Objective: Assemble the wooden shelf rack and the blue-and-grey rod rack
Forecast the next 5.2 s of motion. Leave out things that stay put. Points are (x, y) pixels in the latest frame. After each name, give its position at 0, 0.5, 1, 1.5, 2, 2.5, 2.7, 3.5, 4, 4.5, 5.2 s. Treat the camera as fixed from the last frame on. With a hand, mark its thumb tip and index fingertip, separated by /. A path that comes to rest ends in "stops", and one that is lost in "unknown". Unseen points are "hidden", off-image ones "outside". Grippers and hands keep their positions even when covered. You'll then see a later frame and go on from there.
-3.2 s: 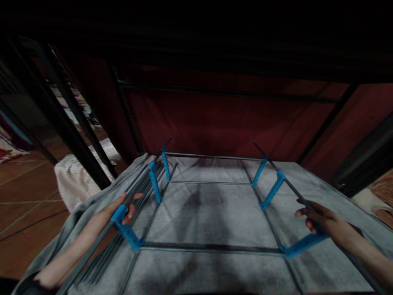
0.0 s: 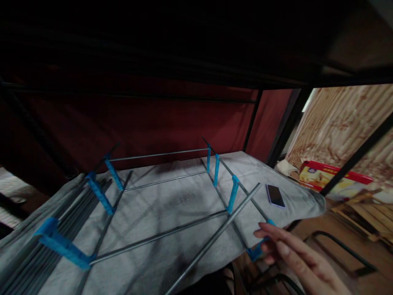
grey metal rod: hidden hidden (178, 261) (174, 232) (167, 224) (164, 219) (163, 217) (163, 209) (164, 205) (163, 206) (157, 210)
right hand: (277, 247)/(262, 228) (231, 213)/(235, 209) (216, 205)/(215, 208) (224, 199)/(224, 199) (235, 194)/(240, 184) (234, 191)/(233, 179) (234, 191)/(234, 180) (233, 192)/(234, 181) (233, 193)/(233, 181) (233, 195)/(232, 183) (228, 210)/(231, 196)

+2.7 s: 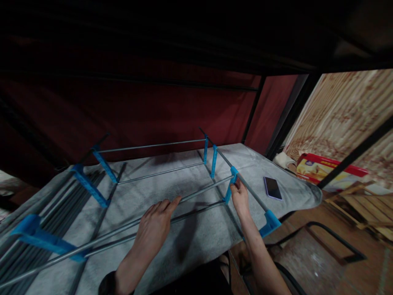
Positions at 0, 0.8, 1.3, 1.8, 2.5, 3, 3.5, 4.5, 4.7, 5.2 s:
blue-and-grey rod rack frame: (166, 193) (166, 192) (166, 191) (165, 191) (159, 202) stops
grey metal rod: (157, 211) (156, 204) (157, 200) (157, 201) (151, 205) (139, 212) (153, 206) (149, 207) (149, 205) (151, 204)
left hand: (163, 213)/(180, 199) (163, 206)/(179, 193) (163, 202)/(179, 191) (163, 203)/(181, 190) (163, 208)/(179, 191) (58, 269)/(65, 236) (9, 248)/(22, 231) (18, 234)/(33, 227) (17, 235)/(31, 227) (15, 235)/(37, 224)
right hand: (232, 185)/(232, 173) (231, 186)/(233, 174) (231, 186)/(232, 175) (232, 189)/(231, 176) (226, 204)/(230, 190) (161, 218)/(146, 209) (110, 227)/(89, 224) (119, 221)/(86, 221) (121, 219)/(88, 219) (121, 218)/(92, 218)

